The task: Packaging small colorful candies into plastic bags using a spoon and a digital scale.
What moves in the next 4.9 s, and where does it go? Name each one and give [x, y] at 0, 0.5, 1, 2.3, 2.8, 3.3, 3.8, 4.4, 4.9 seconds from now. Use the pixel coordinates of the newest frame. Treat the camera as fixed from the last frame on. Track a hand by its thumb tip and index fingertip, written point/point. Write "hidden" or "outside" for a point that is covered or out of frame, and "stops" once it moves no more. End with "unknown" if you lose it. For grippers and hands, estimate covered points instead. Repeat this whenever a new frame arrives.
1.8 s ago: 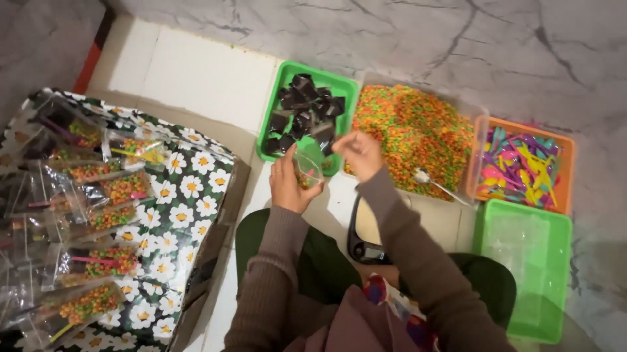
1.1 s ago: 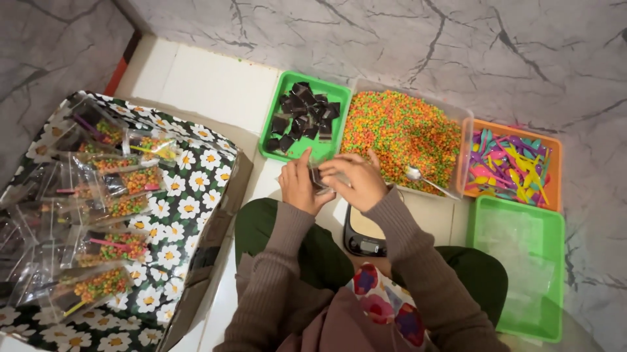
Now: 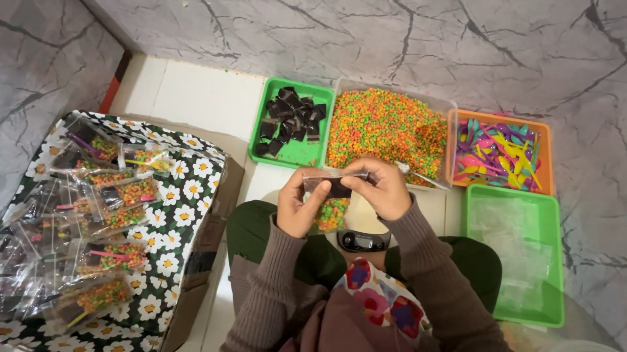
clear candy bag with pink spoon: [331, 198] [334, 204] [338, 192] [132, 202] stops
dark chocolate sachet: [336, 188] [338, 194] [344, 180] [120, 209] stops
clear candy bag with yellow spoon: [145, 158] [145, 158] [145, 158] [144, 158] [111, 160] [112, 152] [129, 153] stops
left hand: [332, 186]/[329, 176] [338, 186]/[337, 180] [349, 201]/[334, 176] [144, 160]/[132, 163] [120, 165]/[91, 167] [144, 180]/[137, 153] [158, 160]/[147, 146] [285, 207]/[285, 195] [289, 197]/[290, 192]
right hand: [344, 179]/[343, 175] [340, 182]/[339, 180] [350, 163]/[346, 163] [486, 191]/[488, 190] [483, 194]/[483, 193] [480, 194]/[479, 193] [484, 194]/[485, 196] [511, 261]/[518, 257] [505, 255]/[517, 250]

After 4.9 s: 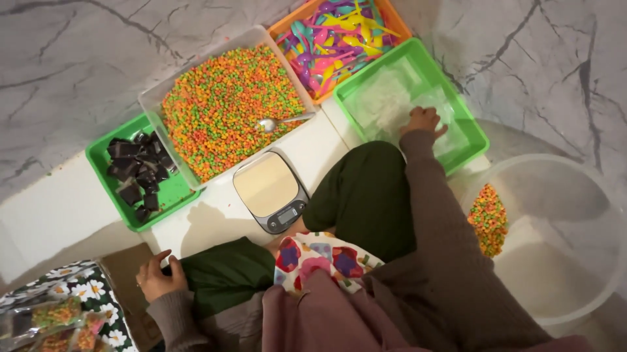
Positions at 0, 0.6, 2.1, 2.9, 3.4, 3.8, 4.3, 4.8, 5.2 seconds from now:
clear zip bag with purple spoon: hidden hidden [318, 157] [301, 166] [294, 165] [282, 175] [266, 197] [255, 206] [225, 222]
small purple plastic spoon: hidden hidden hidden hidden [320, 70] [284, 136] [252, 191] hidden hidden
metal spoon: [282, 121] [282, 121] [282, 121] [282, 121] [282, 121] [282, 121] [282, 121] [282, 121] [287, 135]
left hand: [172, 260]/[169, 254] [168, 262]/[166, 256] [335, 170]/[308, 138] [324, 172]/[300, 142] [319, 171]/[291, 141] [309, 172]/[272, 143] [292, 198]/[257, 167] [277, 210]/[243, 189] [249, 218]/[213, 196]
right hand: [406, 128]/[411, 115] [414, 123]/[413, 118] [318, 154]/[302, 137] [302, 71]/[302, 69] [320, 71]/[321, 62] [280, 144]/[274, 100] [256, 184]/[248, 175] [246, 196]/[234, 191] [278, 141]/[273, 128]

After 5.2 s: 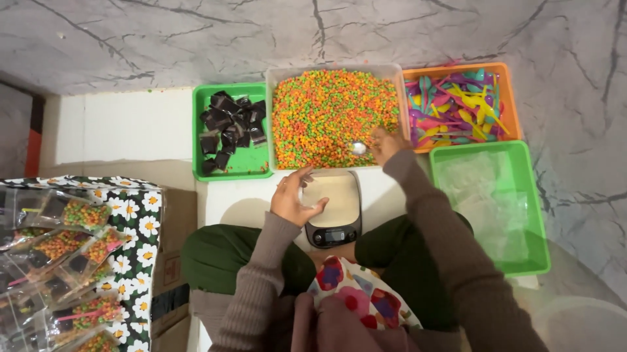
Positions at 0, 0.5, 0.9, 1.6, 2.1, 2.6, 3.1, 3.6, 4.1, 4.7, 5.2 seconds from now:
clear zip bag with purple spoon: [308, 194] [293, 191] [296, 184] [313, 134] [312, 126] [302, 130] [313, 126] [315, 120] [311, 117] [313, 119] [328, 117]
metal spoon: [370, 149] [377, 139] [349, 141] [346, 116] [391, 86] [349, 132] [345, 114] [380, 106] [362, 141] [364, 107] [336, 113]
left hand: [328, 201]/[311, 166] [311, 197]/[292, 166] [314, 191]/[294, 159] [324, 142]/[309, 110] [323, 134]/[311, 106] [316, 135]/[301, 105] [321, 134]/[308, 105] [324, 124]/[312, 101] [320, 126]/[309, 100] [323, 122]/[310, 100] [337, 125]/[326, 99]
right hand: [370, 150]/[371, 137] [394, 145]/[393, 132] [362, 132]/[359, 131] [382, 97]/[372, 100] [412, 86]/[403, 83] [369, 127]/[361, 125] [379, 98]/[369, 99] [393, 95]/[387, 96] [376, 135]/[371, 132] [400, 94]/[392, 94] [350, 96]/[343, 97]

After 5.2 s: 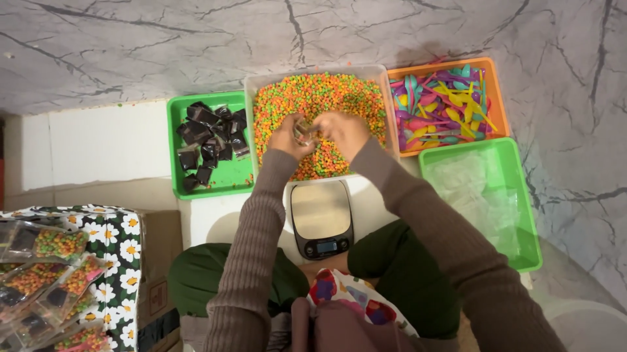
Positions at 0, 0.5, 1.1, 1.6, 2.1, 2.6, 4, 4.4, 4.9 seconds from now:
clear zip bag with purple spoon: [304, 133] [294, 139] [305, 226] [289, 280] [316, 220] [317, 212] [200, 195] [221, 190] [225, 188]
small purple plastic spoon: hidden hidden [308, 225] [288, 261] [327, 209] [329, 206] [201, 191] [223, 190] [226, 185]
metal spoon: [312, 128] [352, 110] [365, 156] stops
left hand: [313, 142]/[301, 115] [309, 135]/[295, 122] [286, 224]/[320, 173] [278, 282]/[312, 246] [215, 217]/[216, 207] [211, 220]/[214, 210] [181, 207]/[120, 201] [189, 203]/[134, 192] [188, 200]/[136, 189]
right hand: [324, 114]/[317, 115] [394, 115]/[384, 109] [372, 176]/[376, 156] [314, 267]/[309, 265] [344, 212]/[343, 212] [347, 200]/[350, 196] [203, 152]/[198, 142] [194, 146]/[182, 130] [191, 137]/[192, 133]

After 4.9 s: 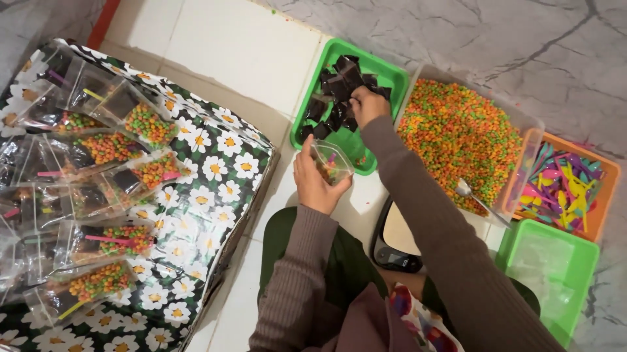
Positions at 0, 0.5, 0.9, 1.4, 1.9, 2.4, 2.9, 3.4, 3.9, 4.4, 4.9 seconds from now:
clear zip bag with purple spoon: [330, 162] [341, 169] [373, 198] [403, 246] [409, 294] [419, 297] [419, 311] [428, 267] [111, 218] [103, 225] [102, 211]
small purple plastic spoon: [331, 159] [352, 175] [371, 189] [397, 209] hidden hidden hidden hidden hidden hidden hidden
dark chocolate sachet: [342, 91] [364, 178] [390, 218] [445, 283] [475, 338] [480, 338] [482, 350] [470, 302] [99, 231] hidden hidden
left hand: [352, 176]/[311, 136] [369, 199]/[340, 149] [395, 240]/[398, 190] [465, 292]/[448, 255] [473, 323]/[473, 310] [485, 330]/[487, 323] [491, 335]/[489, 334] [478, 340]/[461, 311] [125, 239]/[102, 233] [142, 259]/[144, 229] [143, 227]/[134, 195]
right hand: [351, 101]/[352, 98] [377, 185]/[375, 186] [400, 234]/[391, 234] [492, 286]/[492, 279] [501, 347]/[505, 320] [505, 328]/[515, 306] [494, 329]/[515, 299] [504, 289]/[550, 256] [525, 240]/[540, 231] [514, 235]/[528, 230] [516, 236]/[524, 228]

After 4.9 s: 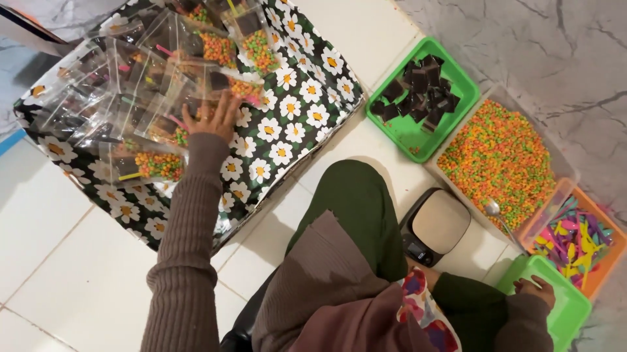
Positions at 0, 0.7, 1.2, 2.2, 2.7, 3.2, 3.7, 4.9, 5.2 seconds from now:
clear zip bag with purple spoon: [194, 103] [199, 102] [209, 104] stops
empty clear zip bag: hidden hidden hidden [507, 331] outside outside outside [495, 285] [494, 281]
left hand: [227, 126]/[237, 95] [236, 119]/[232, 92] [349, 143]/[345, 118] [388, 200]/[387, 192] [478, 289]/[496, 278] outside/[596, 326] outside/[573, 324] [484, 297]/[515, 275] [486, 294]/[511, 270]
right hand: [524, 281]/[535, 276] [521, 285]/[524, 279] [524, 300]/[531, 297] [512, 345]/[508, 344] outside outside outside [505, 244]/[513, 234] [526, 254]/[529, 248]

